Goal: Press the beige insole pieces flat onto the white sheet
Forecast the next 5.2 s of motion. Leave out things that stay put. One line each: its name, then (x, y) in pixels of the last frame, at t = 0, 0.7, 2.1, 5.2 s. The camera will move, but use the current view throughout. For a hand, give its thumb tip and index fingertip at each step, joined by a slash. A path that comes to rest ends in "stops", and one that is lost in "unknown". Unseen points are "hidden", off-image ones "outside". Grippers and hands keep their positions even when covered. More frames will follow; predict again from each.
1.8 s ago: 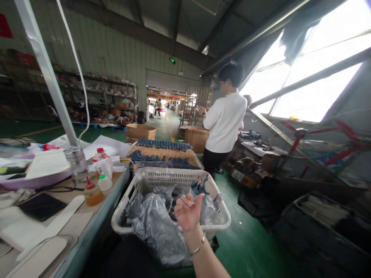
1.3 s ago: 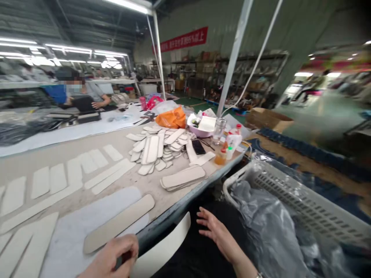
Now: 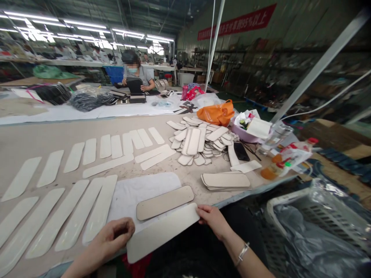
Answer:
thin cream insole strip: (163, 231) (165, 202) (165, 202) hidden
left hand: (134, 232)/(128, 241) (139, 203)/(138, 207) (141, 203)/(139, 206) unknown
right hand: (195, 208)/(193, 210) (190, 192)/(191, 192) (189, 192)/(191, 191) unknown

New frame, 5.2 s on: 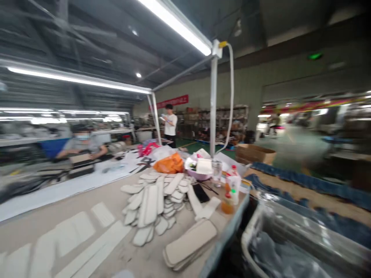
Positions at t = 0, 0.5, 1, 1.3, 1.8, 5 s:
thin cream insole strip: hidden hidden outside outside outside (190, 240)
dark-edged beige insole piece: outside outside outside outside outside (191, 243)
thin cream insole strip: (103, 254) (103, 254) (103, 254) (103, 254) (103, 254) outside

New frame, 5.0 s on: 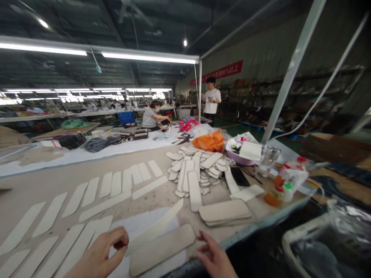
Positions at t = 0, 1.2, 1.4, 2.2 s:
thin cream insole strip: (155, 227) (163, 248) stops
left hand: (123, 247)/(121, 254) (131, 253)/(131, 261) (132, 253)/(132, 261) (134, 256)/(131, 257)

